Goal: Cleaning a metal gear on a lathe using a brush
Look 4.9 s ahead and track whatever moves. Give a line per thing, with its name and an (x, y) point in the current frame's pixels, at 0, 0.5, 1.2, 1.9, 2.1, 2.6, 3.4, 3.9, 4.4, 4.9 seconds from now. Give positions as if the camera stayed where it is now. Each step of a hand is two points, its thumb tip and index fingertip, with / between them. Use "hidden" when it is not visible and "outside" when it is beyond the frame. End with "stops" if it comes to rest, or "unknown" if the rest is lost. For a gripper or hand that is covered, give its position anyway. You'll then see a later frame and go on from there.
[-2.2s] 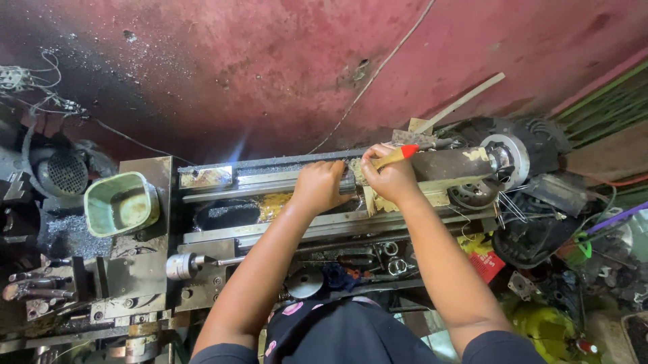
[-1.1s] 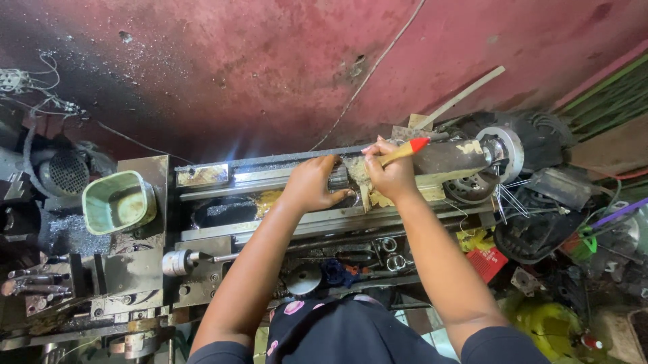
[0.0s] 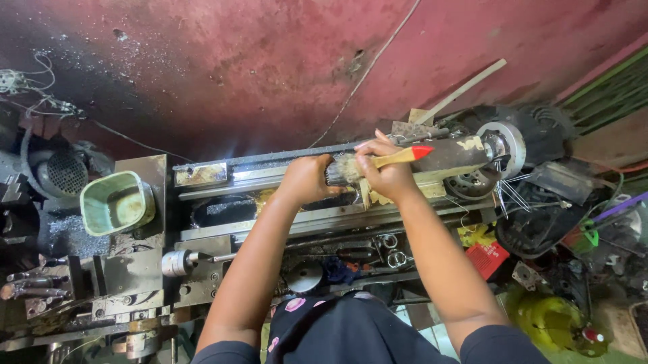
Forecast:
right hand: (360, 158)/(359, 160) (361, 152)/(360, 152) (344, 168)/(344, 163) (363, 149)/(364, 151) (355, 155)/(356, 158) (355, 155)/(356, 158) (364, 150)/(362, 151) (363, 152)/(363, 157) (345, 169)/(346, 169) (357, 156)/(358, 161)

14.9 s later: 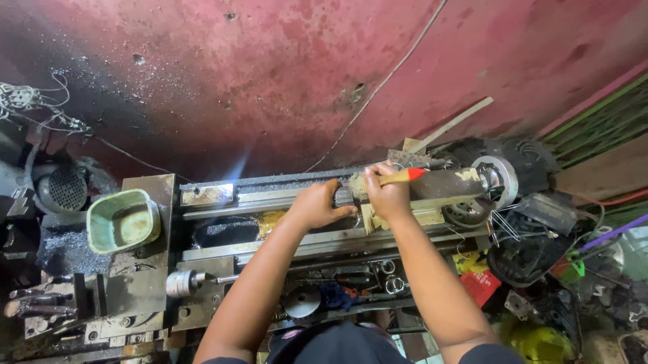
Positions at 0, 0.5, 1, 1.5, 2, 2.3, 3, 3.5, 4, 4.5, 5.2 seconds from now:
wooden brush with red tip: (387, 180) (385, 179) (384, 179) (384, 179) (387, 182) (389, 180) (378, 185) (383, 180) (378, 182) (382, 184) (371, 203)
right hand: (366, 172)/(365, 178) (365, 174)/(364, 182) (363, 172)/(362, 179) (362, 172)/(362, 180) (362, 179)/(361, 185) (367, 174)/(365, 180) (359, 180)/(361, 189) (358, 175)/(362, 184) (358, 178)/(362, 186) (360, 181)/(362, 188) (341, 204)/(342, 195)

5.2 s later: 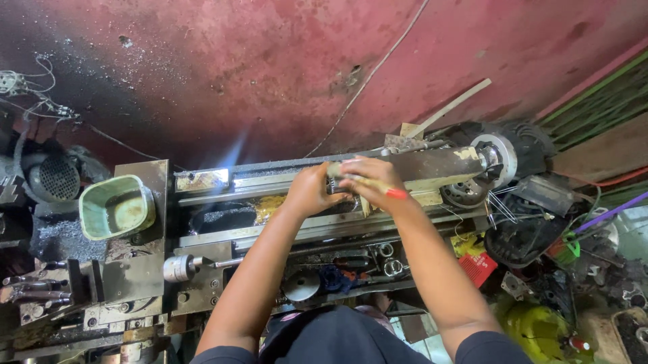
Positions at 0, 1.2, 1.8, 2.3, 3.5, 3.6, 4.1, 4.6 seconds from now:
wooden brush with red tip: (369, 182) (385, 178) (372, 186) (376, 186) (382, 183) (384, 180) (383, 182) (375, 173)
right hand: (339, 183)/(339, 174) (367, 177)/(356, 181) (359, 182)/(351, 185) (363, 183)/(352, 185) (366, 185)/(358, 187) (368, 181)/(359, 183) (362, 183)/(354, 180) (347, 181)/(348, 179)

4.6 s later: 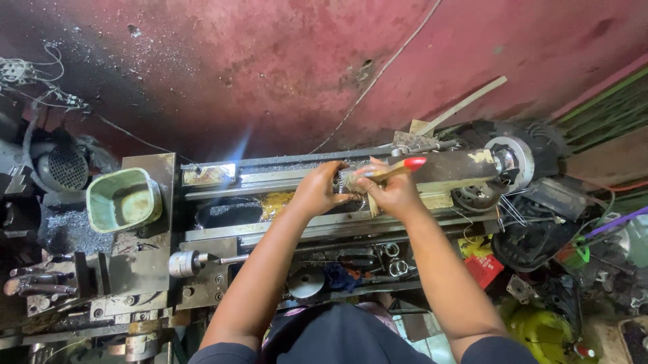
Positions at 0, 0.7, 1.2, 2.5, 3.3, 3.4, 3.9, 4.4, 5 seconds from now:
wooden brush with red tip: (386, 173) (386, 153) (380, 150) (388, 154) stops
right hand: (356, 180)/(357, 178) (362, 161)/(367, 154) (360, 160)/(359, 151) (360, 159)/(358, 155) (363, 160)/(363, 160) (366, 159)/(366, 159) (370, 156)/(368, 158) (368, 151)/(368, 154) (366, 158)/(367, 161)

